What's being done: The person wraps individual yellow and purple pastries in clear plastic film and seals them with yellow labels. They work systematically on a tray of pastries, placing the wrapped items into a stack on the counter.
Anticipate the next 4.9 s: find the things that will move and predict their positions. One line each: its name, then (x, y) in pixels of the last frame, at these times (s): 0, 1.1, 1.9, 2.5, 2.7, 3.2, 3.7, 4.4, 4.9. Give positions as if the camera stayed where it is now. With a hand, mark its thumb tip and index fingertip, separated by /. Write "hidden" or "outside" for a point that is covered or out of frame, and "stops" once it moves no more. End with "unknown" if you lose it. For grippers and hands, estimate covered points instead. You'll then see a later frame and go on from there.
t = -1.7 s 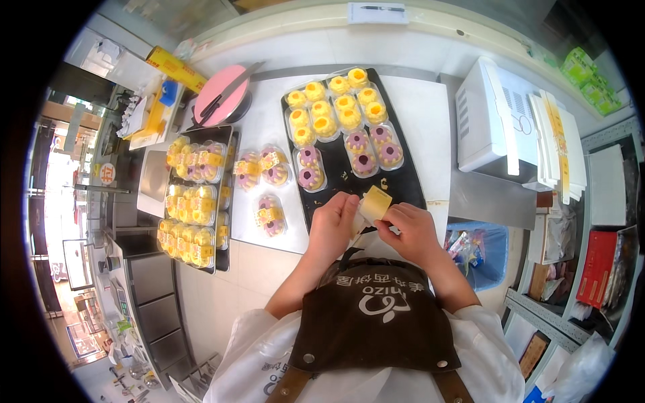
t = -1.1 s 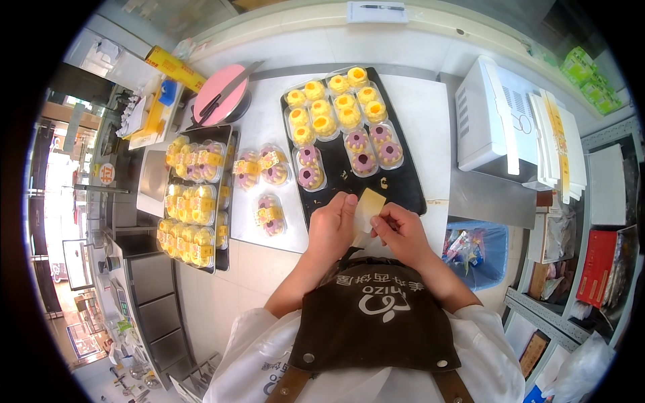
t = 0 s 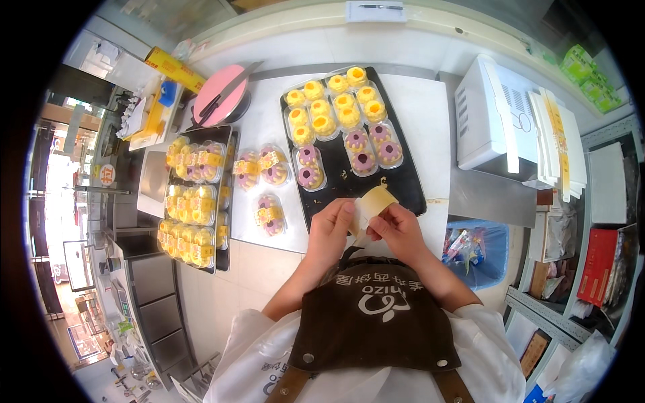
yellow paper label sleeve: (373, 205) (365, 195) (351, 223) (356, 217) (364, 203) (361, 193) (358, 205) (354, 224) (357, 229)
left hand: (352, 205)/(356, 204) (359, 214)/(350, 192) (340, 209)/(345, 201) (358, 222)/(357, 192) (368, 232)/(371, 205) (360, 223)/(366, 210) (354, 212)/(351, 184) (365, 230)/(364, 216) (345, 220)/(344, 223)
right hand: (372, 219)/(372, 222) (372, 222)/(372, 218) (369, 235)/(371, 224) (373, 232)/(372, 225) (376, 227)/(375, 221) (371, 226)/(374, 213) (372, 229)/(371, 217) (374, 228)/(364, 194) (381, 232)/(369, 195)

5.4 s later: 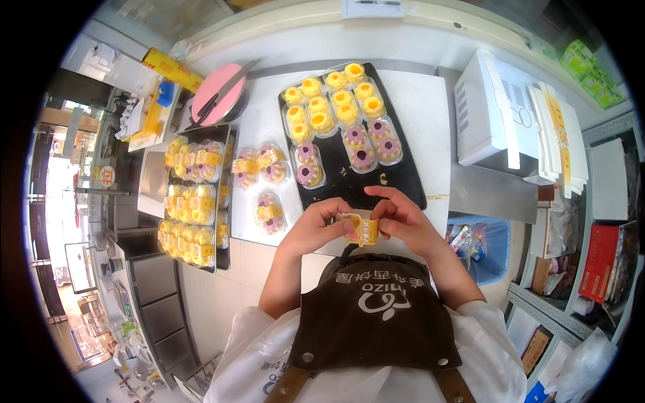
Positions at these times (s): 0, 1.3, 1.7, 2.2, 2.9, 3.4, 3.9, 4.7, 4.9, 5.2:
yellow paper label sleeve: (361, 228) (273, 214) (280, 206) (304, 191) (331, 198) (333, 197) (333, 187) stops
clear box of purple pastries: (307, 165) (301, 161) (308, 160) (339, 188) (348, 200) (341, 200) (336, 194) (328, 193) stops
left hand: (354, 222)/(352, 224) (270, 210)/(278, 214) (276, 203)/(283, 209) (295, 187)/(303, 187) (323, 191)/(330, 190) (321, 183)/(330, 178) (324, 202)/(322, 192) (332, 216)/(320, 182) (336, 230)/(325, 187) (337, 230)/(326, 188)
right hand: (379, 226)/(367, 190) (301, 179)/(315, 148) (315, 182)/(325, 152) (356, 210)/(361, 181) (365, 224)/(364, 196) (354, 223)/(350, 198) (344, 219)/(351, 190) (338, 211)/(346, 172) (339, 212)/(344, 175) (337, 210)/(344, 177)

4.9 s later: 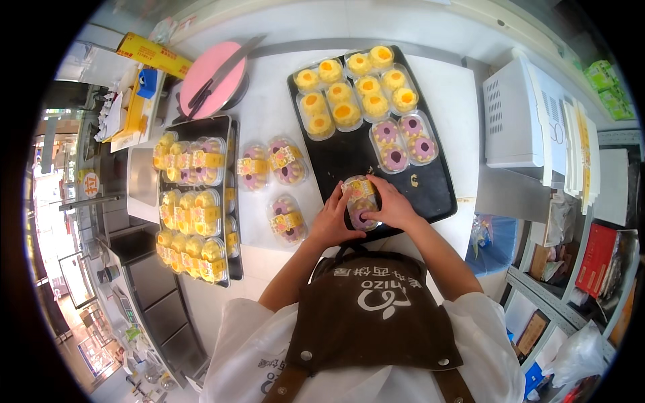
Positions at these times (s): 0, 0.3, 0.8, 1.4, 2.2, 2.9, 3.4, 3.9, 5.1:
yellow paper label sleeve: (359, 190) (361, 195) (358, 206) (352, 212) (373, 221) (383, 229) stops
clear box of purple pastries: (361, 203) (362, 204) (359, 210) (354, 213) (377, 227) (391, 235) stops
yellow paper label sleeve with white back: (542, 118) (542, 118) (542, 118) (542, 118) (542, 118) (538, 125) (543, 131) (403, 223) (430, 290)
left hand: (361, 235)/(349, 188) (363, 235)/(352, 190) (361, 238)/(346, 200) (357, 239)/(340, 205) (375, 231)/(373, 216) (427, 245)/(428, 237) (422, 246)/(423, 236) (341, 239)/(330, 203) (399, 274)/(403, 273)
right hand: (366, 216)/(370, 175) (364, 214)/(370, 177) (362, 213)/(366, 184) (357, 217)/(362, 191) (506, 180)/(514, 178) (538, 168)/(546, 165) (557, 173)/(563, 166) (480, 222)/(478, 200) (443, 262)/(435, 259)

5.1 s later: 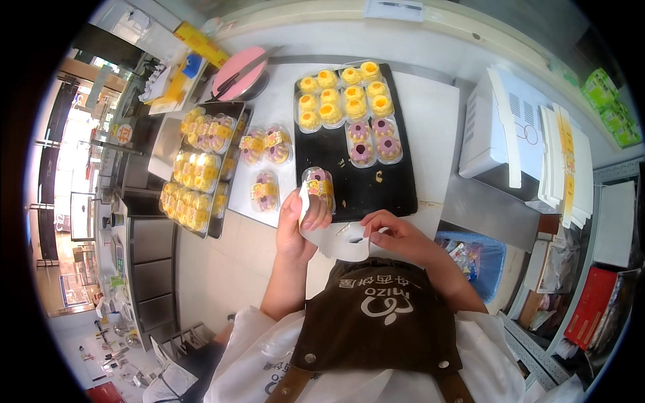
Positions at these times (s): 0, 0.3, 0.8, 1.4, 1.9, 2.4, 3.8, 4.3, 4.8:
yellow paper label sleeve with white back: (335, 240) (346, 225) (360, 230) (360, 230) (368, 234) (368, 235) (379, 233) (379, 212) (376, 223)
left hand: (295, 199)/(307, 209) (335, 206)/(321, 222) (355, 220)/(341, 231) (360, 220)/(346, 233) (363, 218)/(349, 235) (363, 219)/(350, 235) (379, 244)/(383, 218) (363, 226)/(363, 195) (368, 237)/(372, 195)
right hand: (371, 235)/(365, 232) (375, 233)/(372, 222) (372, 240)/(370, 217) (375, 232)/(373, 217) (378, 225)/(379, 211) (377, 227)/(378, 213) (394, 211)/(392, 200) (407, 204)/(393, 204) (397, 225)/(392, 224)

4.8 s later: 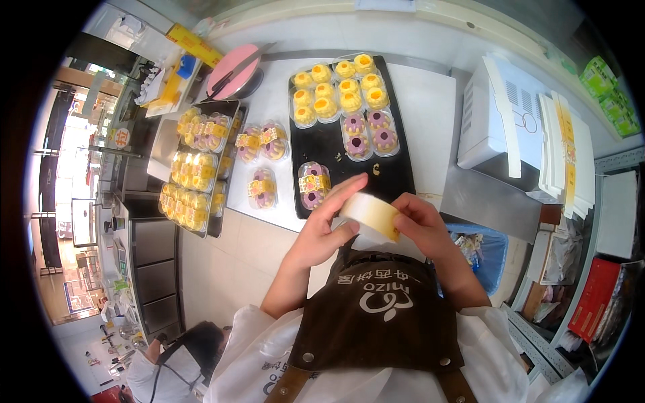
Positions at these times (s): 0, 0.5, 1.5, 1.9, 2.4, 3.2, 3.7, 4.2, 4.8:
yellow paper label sleeve with white back: (371, 217) (375, 216) (369, 197) (377, 224) (370, 219) (366, 222) (369, 208) stops
left hand: (364, 231)/(367, 188) (379, 223)/(381, 196) (366, 215)/(364, 187) (368, 217)/(373, 199) (358, 226)/(365, 190) (371, 232)/(372, 190) (363, 226)/(358, 177) (365, 229)/(360, 184) (362, 226)/(366, 193)
right hand: (393, 218)/(388, 217) (382, 215)/(381, 209) (381, 214)/(375, 203) (377, 217)/(379, 210) (393, 218)/(395, 209) (375, 234)/(367, 216) (376, 236)/(376, 224) (371, 247)/(361, 216) (374, 230)/(375, 224)

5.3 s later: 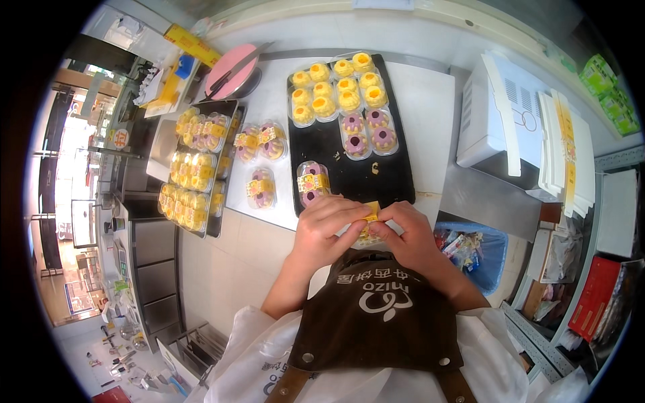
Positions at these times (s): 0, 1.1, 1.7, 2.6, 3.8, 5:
yellow paper label sleeve with white back: (369, 220) (350, 184) (301, 157) (326, 147) (347, 151) (351, 170)
clear box of purple pastries: (355, 135) (355, 135) (347, 131) (347, 133) (345, 155) (347, 181)
left hand: (362, 223)/(365, 210) (328, 188)/(334, 180) (290, 154)/(297, 157) (318, 146)/(323, 146) (346, 142)/(355, 141) (342, 212)/(346, 169)
right hand: (373, 228)/(378, 221) (354, 194)/(355, 193) (356, 153)/(364, 136) (347, 155)/(360, 125) (348, 178)/(354, 149) (351, 184)/(363, 158)

